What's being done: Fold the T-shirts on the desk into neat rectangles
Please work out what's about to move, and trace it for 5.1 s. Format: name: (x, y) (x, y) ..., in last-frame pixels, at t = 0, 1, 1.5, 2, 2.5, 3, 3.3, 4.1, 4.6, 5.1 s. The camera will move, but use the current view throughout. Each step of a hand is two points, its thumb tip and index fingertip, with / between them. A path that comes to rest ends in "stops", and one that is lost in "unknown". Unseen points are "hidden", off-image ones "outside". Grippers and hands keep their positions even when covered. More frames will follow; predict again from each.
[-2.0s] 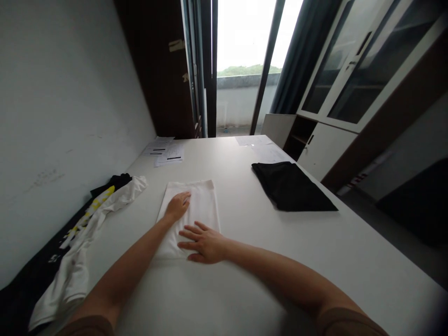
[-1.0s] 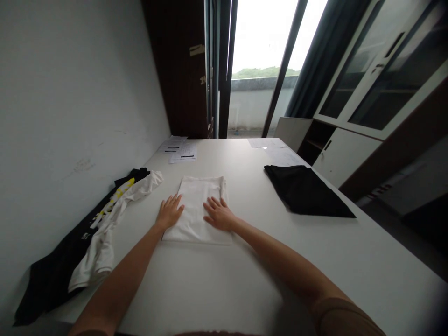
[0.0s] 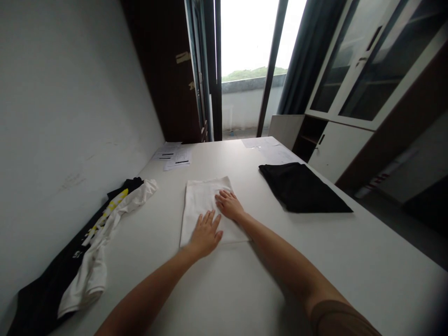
left hand: (220, 230)/(219, 215) (192, 212)/(190, 203) (192, 212)/(190, 203) (195, 213)/(195, 203) (197, 215)/(197, 206) unknown

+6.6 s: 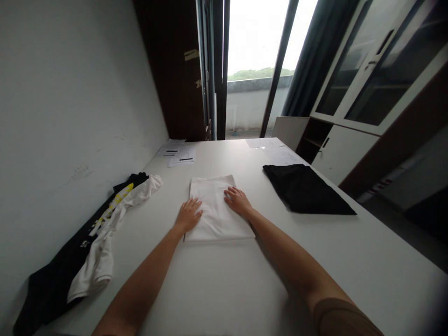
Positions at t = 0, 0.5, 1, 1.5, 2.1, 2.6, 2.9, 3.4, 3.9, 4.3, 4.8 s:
left hand: (201, 211)/(202, 203) (204, 213)/(208, 208) (225, 240)/(230, 224) (222, 239)/(234, 230) (214, 228)/(218, 215) (209, 219)/(212, 212) (209, 218)/(212, 213) (205, 220)/(211, 213) stops

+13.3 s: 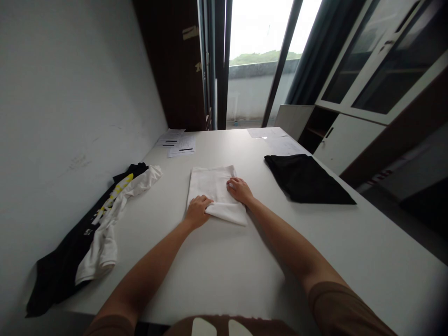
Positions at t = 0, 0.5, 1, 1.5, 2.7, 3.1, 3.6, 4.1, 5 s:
folded white T-shirt: (216, 193) (216, 193) (216, 193) (216, 194) (216, 211) (215, 211) (215, 211) (214, 210) (215, 217)
left hand: (208, 210)/(214, 204) (208, 211)/(214, 204) (208, 211)/(214, 204) (206, 217)/(218, 207) (216, 215)/(217, 211) (198, 201)/(197, 191) (195, 200)/(194, 191) (190, 198)/(186, 188) (202, 198)/(196, 185)
right hand: (229, 186)/(227, 184) (229, 186)/(227, 184) (229, 186)/(227, 184) (229, 186)/(227, 183) (221, 192)/(218, 185) (216, 198)/(214, 187) (225, 187)/(227, 181) (227, 189)/(231, 186) (221, 194)/(216, 192)

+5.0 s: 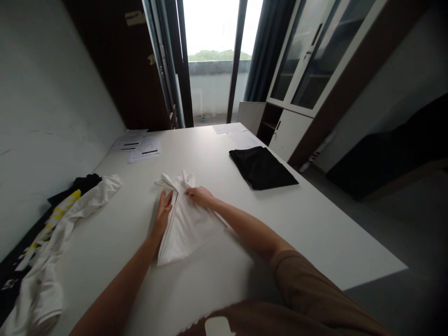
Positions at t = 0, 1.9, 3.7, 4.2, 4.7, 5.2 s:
folded white T-shirt: (186, 220) (261, 171) (263, 167) stops
crumpled white T-shirt: (55, 238) (55, 238) (55, 238) (68, 232) (167, 231) (167, 232)
left hand: (170, 204)/(162, 191) (175, 205)/(178, 205) (136, 205)/(138, 200) (122, 207)/(121, 209) (169, 196)/(170, 194) (190, 187)/(190, 188)
right hand: (190, 195)/(185, 193) (260, 162)/(259, 163) unknown

